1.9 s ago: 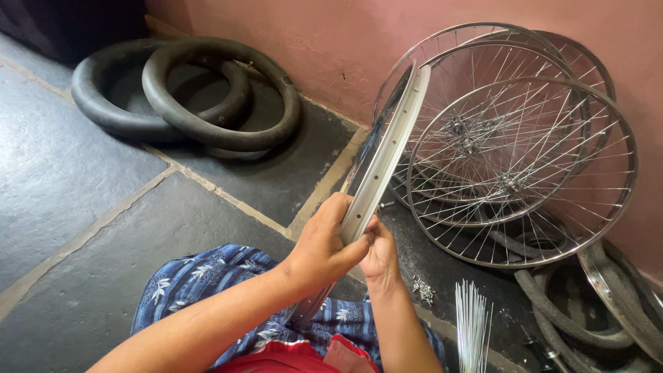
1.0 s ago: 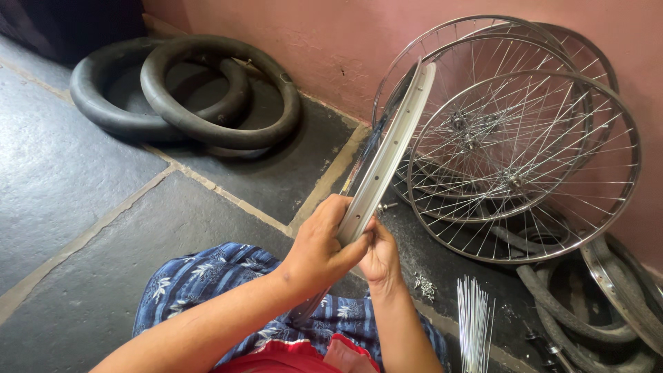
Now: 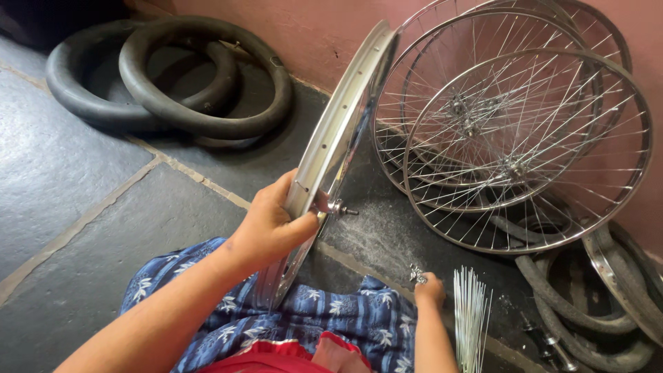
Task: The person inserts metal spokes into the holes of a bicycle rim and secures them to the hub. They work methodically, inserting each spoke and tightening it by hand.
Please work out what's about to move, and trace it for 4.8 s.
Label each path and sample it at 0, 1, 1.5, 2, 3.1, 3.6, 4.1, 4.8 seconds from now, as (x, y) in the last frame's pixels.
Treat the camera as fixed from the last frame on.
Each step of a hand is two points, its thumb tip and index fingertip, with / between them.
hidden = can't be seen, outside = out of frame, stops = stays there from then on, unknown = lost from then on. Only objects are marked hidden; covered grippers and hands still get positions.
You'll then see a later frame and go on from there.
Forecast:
silver bicycle rim with hub: (329, 161) (340, 161) (358, 165) (360, 165) stops
small metal spoke nipple: hidden hidden (388, 229) hidden (348, 199) (346, 203) (351, 199) (352, 201)
left hand: (312, 216)/(322, 184) (326, 225)/(334, 197) (350, 226)/(346, 196) (360, 221)/(355, 183) (364, 221)/(355, 194) (365, 224)/(354, 196) (365, 221)/(351, 197) (366, 224)/(356, 196)
right hand: (418, 278)/(422, 266) (421, 268)/(422, 265) (397, 226)/(418, 207) (364, 197)/(372, 166) (362, 197)/(356, 173) (354, 204)/(370, 144) (340, 210)/(398, 157) (345, 209)/(385, 173)

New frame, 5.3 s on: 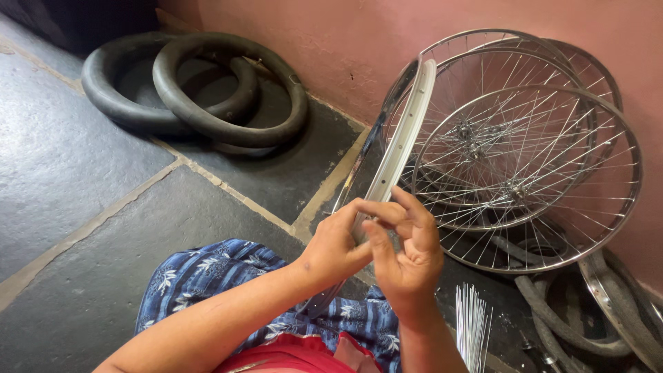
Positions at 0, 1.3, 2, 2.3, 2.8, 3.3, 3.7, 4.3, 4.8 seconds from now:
silver bicycle rim with hub: (381, 182) (379, 179) (374, 172) (371, 168) (369, 170) (368, 170) (374, 161) (352, 171) (364, 185)
small metal spoke nipple: hidden (363, 223) (351, 226) (347, 224) (344, 228) (343, 230) hidden hidden hidden
left hand: (378, 237)/(374, 212) (373, 243)/(366, 221) (359, 248)/(355, 226) (358, 245)/(353, 228) (354, 248)/(354, 225) (353, 251)/(353, 232) (376, 188)/(370, 157) (333, 246)/(346, 219) (362, 230)/(360, 195)
right hand: (364, 227)/(396, 189) (349, 227)/(368, 214) (396, 241)/(409, 230) (364, 244)/(367, 241) (351, 249)/(357, 233) (339, 241)/(336, 241) (318, 262)/(313, 260) (322, 261)/(318, 264) (333, 276)/(322, 272)

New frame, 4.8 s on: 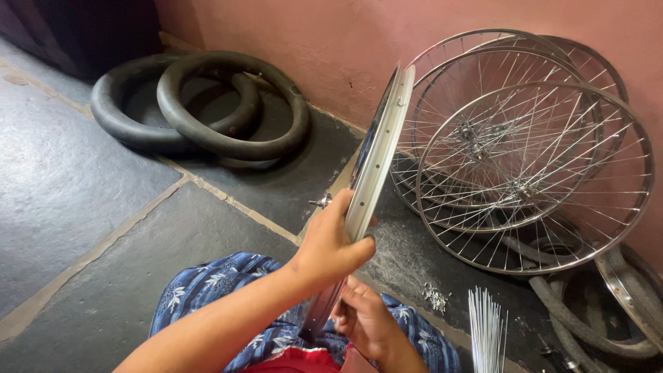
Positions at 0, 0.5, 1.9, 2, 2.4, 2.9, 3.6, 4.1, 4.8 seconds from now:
silver bicycle rim with hub: (367, 192) (371, 191) (369, 187) (367, 187) (353, 185) (347, 186) (347, 184) (361, 179) (376, 179)
small metal spoke nipple: hidden hidden hidden hidden hidden hidden hidden (390, 252) (361, 244)
left hand: (367, 237)/(364, 202) (380, 269)/(352, 247) (354, 276)/(359, 253) (351, 275)/(354, 255) (347, 259)/(342, 247) (345, 258)/(340, 247) (344, 255)/(340, 244) (355, 255)/(351, 247) (375, 254)/(372, 233)
right hand: (341, 284)/(331, 282) (362, 238)/(346, 231) (360, 253)/(347, 248) (363, 257)/(359, 254) (416, 305)/(430, 294) (424, 303)/(429, 299) (438, 289)/(438, 295) (399, 254)/(409, 238) (372, 247)/(397, 227)

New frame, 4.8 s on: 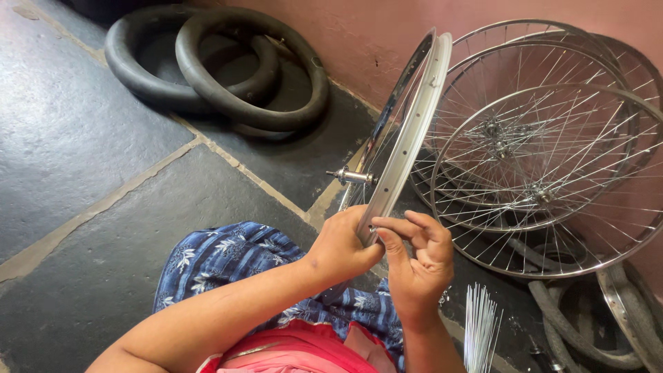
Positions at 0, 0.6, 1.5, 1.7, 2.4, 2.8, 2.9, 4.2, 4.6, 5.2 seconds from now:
silver bicycle rim with hub: (394, 166) (388, 166) (386, 169) (385, 168) (382, 169) (375, 171) (375, 172) (370, 169) (372, 172) (374, 130)
small metal spoke nipple: (372, 229) (365, 230) (361, 234) (360, 235) (353, 239) (349, 241) (347, 242) (332, 240) (330, 253) hidden
left hand: (383, 241)/(382, 220) (379, 240)/(375, 224) (370, 243)/(367, 228) (369, 247)/(370, 226) (366, 246)/(367, 230) (362, 248)/(359, 232) (360, 251)/(359, 233) (346, 249)/(356, 231) (344, 259)/(355, 243) (354, 206)/(346, 166)
right hand: (383, 234)/(411, 216) (375, 234)/(404, 217) (357, 238)/(378, 231) (348, 242)/(387, 218) (346, 245)/(360, 235) (342, 249)/(356, 238) (342, 253)/(355, 237) (381, 206)/(386, 201) (362, 200)/(364, 205) (358, 209)/(357, 215)

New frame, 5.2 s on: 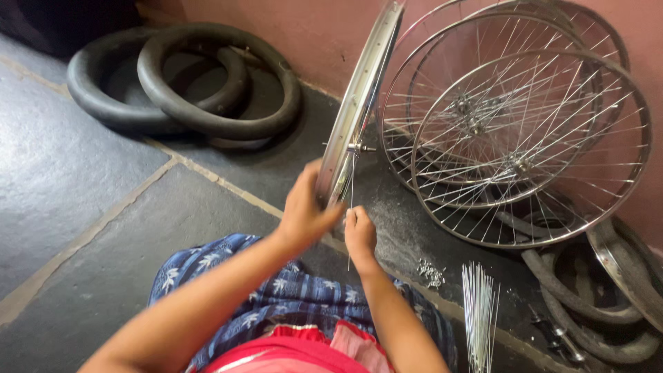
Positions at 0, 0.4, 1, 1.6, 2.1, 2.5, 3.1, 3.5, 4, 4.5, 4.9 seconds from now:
silver bicycle rim with hub: (347, 124) (375, 139) (359, 171) (370, 168) (371, 168) (365, 169) (347, 163) stops
thin metal spoke: (351, 202) (348, 233) (356, 243) hidden hidden hidden hidden hidden hidden hidden hidden
left hand: (339, 203)/(325, 164) (341, 240)/(336, 219) (357, 214)/(345, 185) (358, 238)/(347, 214) (348, 246)/(358, 205) (342, 252)/(352, 215) (324, 253)/(338, 217) (327, 259)/(340, 215) (327, 256)/(340, 220) (330, 252)/(341, 222) (335, 246)/(342, 216)
right hand: (348, 205)/(347, 211) (350, 218)/(344, 223) (360, 231)/(354, 238) (359, 192)/(348, 198) (359, 203)/(345, 205) (400, 262)/(409, 260) (409, 285)/(418, 286) (413, 275)/(415, 270) (412, 272)/(417, 264) (420, 258)/(421, 268) (418, 257)/(417, 251)

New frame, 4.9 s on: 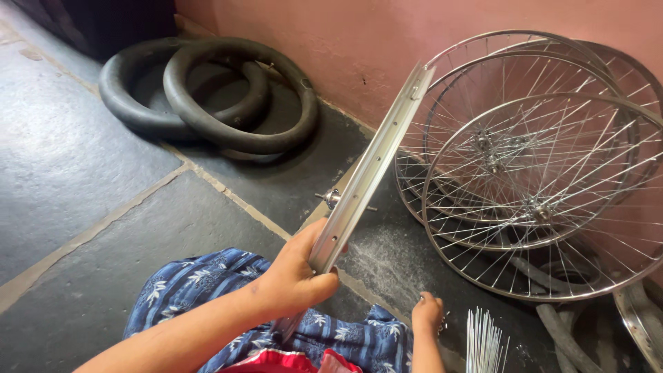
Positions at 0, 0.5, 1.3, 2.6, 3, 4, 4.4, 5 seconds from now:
silver bicycle rim with hub: (354, 195) (373, 194) (381, 194) (377, 194) (372, 192) (370, 194) (366, 196) (358, 198)
small metal spoke nipple: hidden (409, 256) (367, 226) (357, 242) (349, 244) (339, 251) (336, 253) hidden
left hand: (330, 276)/(341, 244) (362, 265)/(364, 229) (370, 268)/(372, 231) (359, 267)/(370, 232) (353, 271)/(358, 235) (352, 274)/(354, 245) (347, 275)/(350, 247) (339, 279)/(343, 250)
right hand: (423, 291)/(423, 284) (418, 261)/(413, 257) (368, 230)/(371, 221) (343, 261)/(371, 233) (339, 253)/(362, 238) (336, 256)/(345, 244) (329, 257)/(340, 247) (320, 263)/(328, 249)

